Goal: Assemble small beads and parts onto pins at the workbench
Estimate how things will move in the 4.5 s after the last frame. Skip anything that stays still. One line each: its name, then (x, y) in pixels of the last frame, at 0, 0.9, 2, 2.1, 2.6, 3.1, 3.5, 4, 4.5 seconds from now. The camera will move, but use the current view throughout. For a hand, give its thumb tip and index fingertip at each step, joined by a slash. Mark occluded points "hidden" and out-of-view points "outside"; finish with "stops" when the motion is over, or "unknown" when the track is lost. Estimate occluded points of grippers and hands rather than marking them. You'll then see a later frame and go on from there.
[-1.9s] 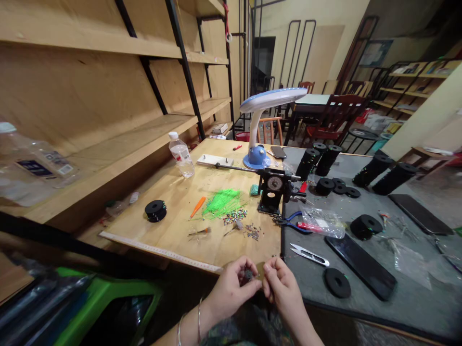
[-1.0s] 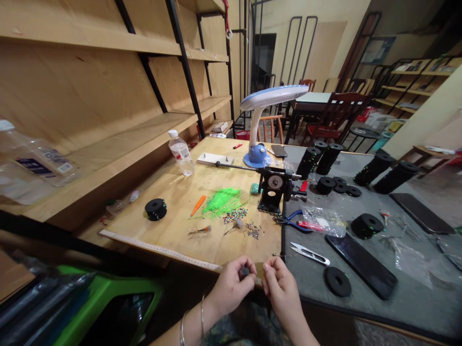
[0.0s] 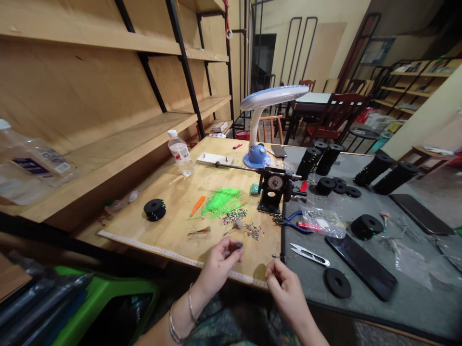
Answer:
dark bead bundle with white stem: (238, 246) (242, 276) (247, 269) (246, 267) (243, 263) (244, 260) (246, 264) (249, 270) (248, 269)
left hand: (200, 248)/(196, 250) (209, 266)/(197, 268) (214, 269)/(208, 270) (213, 267)/(207, 270) (211, 261)/(203, 266) (212, 263)/(204, 266) (211, 266)/(206, 271) (215, 273)/(211, 276) (211, 274)/(209, 276)
right hand: (222, 273)/(224, 279) (220, 262)/(222, 269) (213, 262)/(213, 270) (213, 262)/(213, 270) (210, 265)/(212, 277) (209, 263)/(214, 276) (212, 263)/(213, 270) (218, 257)/(221, 268) (217, 260)/(219, 271)

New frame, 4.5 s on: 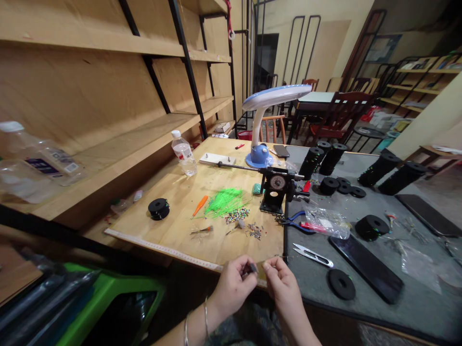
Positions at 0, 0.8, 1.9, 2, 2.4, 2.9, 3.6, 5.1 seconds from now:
dark bead bundle with white stem: (250, 269) (244, 250) (236, 254) (234, 254) (233, 263) hidden hidden (234, 238)
light gray bead bundle with stem: (239, 225) (239, 225) (239, 225) (239, 225) (239, 225) (239, 225) (242, 221) (252, 254)
left hand: (214, 273)/(211, 275) (207, 250)/(203, 256) (210, 254)/(206, 259) (208, 254)/(204, 260) (203, 258)/(203, 265) (200, 252)/(201, 240) (191, 224)/(195, 222) (210, 260)/(208, 255)
right hand: (220, 259)/(222, 270) (218, 272)/(221, 279) (214, 266)/(220, 278) (215, 265)/(215, 273) (204, 264)/(201, 252) (216, 254)/(219, 266) (222, 257)/(224, 267) (221, 257)/(223, 266)

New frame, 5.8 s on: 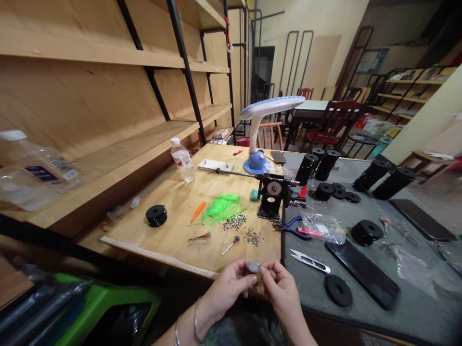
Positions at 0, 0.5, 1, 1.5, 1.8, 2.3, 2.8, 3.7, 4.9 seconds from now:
light gray bead bundle with stem: (253, 267) (246, 267) (242, 266) (243, 266) (243, 266) (245, 269) (247, 273) (246, 275) (201, 263)
left hand: (216, 275)/(212, 270) (214, 270)/(208, 276) (209, 270)/(203, 275) (209, 272)/(204, 275) (210, 272)/(205, 277) (213, 272)/(206, 279) (217, 274)/(209, 281) (217, 280)/(214, 286) (176, 270)/(174, 273)
right hand: (215, 264)/(217, 273) (215, 266)/(216, 275) (211, 268)/(215, 282) (210, 270)/(214, 283) (210, 270)/(213, 281) (212, 269)/(214, 280) (213, 267)/(214, 279) (219, 265)/(220, 276) (224, 261)/(223, 268)

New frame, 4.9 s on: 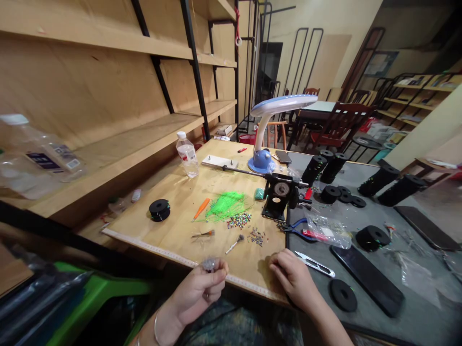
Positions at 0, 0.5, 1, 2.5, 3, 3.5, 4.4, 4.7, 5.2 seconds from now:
light gray bead bundle with stem: (210, 265) (215, 263) (221, 268) (218, 271) (216, 268) (216, 264) (227, 266) (230, 262) (250, 275)
left hand: (182, 271)/(178, 273) (190, 270)/(186, 271) (194, 276)/(190, 278) (188, 283)/(184, 283) (187, 278)/(184, 279) (187, 272)/(183, 274) (195, 277)/(192, 276) (197, 269)/(194, 269) (221, 278)/(222, 278)
right hand: (228, 262)/(227, 269) (226, 259)/(222, 262) (216, 324)/(206, 313) unknown

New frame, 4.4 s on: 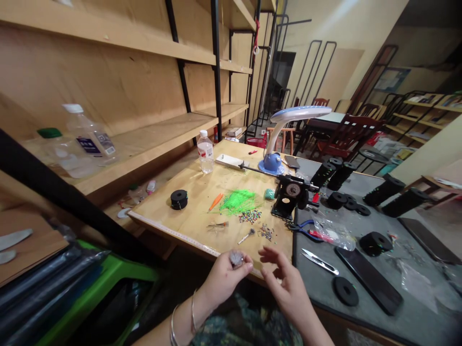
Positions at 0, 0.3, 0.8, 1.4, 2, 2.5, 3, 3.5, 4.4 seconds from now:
light gray bead bundle with stem: (236, 259) (240, 255) (261, 268) (262, 267) (257, 247) (257, 240) (261, 243) stops
silver thread snips: (320, 262) (320, 262) (320, 262) (320, 262) (320, 262) (320, 262) (320, 262) (316, 266) (351, 274)
left hand: (209, 263)/(206, 262) (210, 256)/(207, 257) (232, 266)/(231, 268) (225, 266)/(221, 273) (203, 246)/(211, 245) (205, 243)/(212, 240) (241, 267)/(232, 274) (236, 263)/(227, 271) (217, 242)/(211, 248)
right hand: (220, 265)/(218, 248) (212, 265)/(215, 276) (229, 256)/(226, 261) (239, 250)/(238, 259) (243, 258)/(242, 269) (239, 259)/(238, 269) (245, 259)/(242, 265) (274, 263)/(271, 266) (293, 266)/(294, 267)

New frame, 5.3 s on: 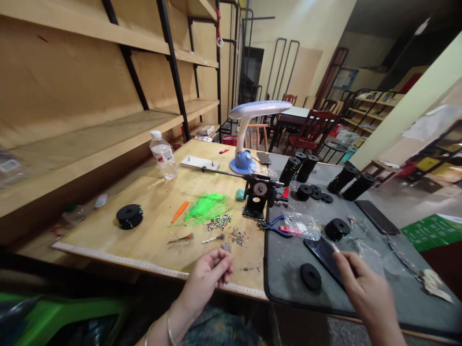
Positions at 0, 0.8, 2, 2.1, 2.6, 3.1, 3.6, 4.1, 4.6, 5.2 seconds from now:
silver thread snips: (336, 250) (252, 284) (266, 273) (266, 273) (264, 265) (264, 265) (264, 265) (264, 265) (264, 265) hidden
left hand: (190, 255)/(184, 263) (203, 278)/(198, 287) (187, 253)/(184, 258) (188, 249)/(185, 253) (183, 254)/(183, 258) (151, 259)/(151, 265) (148, 312)/(159, 302) (149, 308)/(160, 296) (149, 308)/(160, 286) (153, 313)/(162, 280)
right hand: (285, 252)/(285, 258) (205, 291)/(207, 302) (220, 278)/(228, 282) (220, 277)/(228, 279) (188, 271)/(186, 254) (174, 275)/(174, 285) (167, 273)/(167, 281) (164, 271)/(165, 276) (164, 272)/(165, 276) (196, 276)/(194, 282)

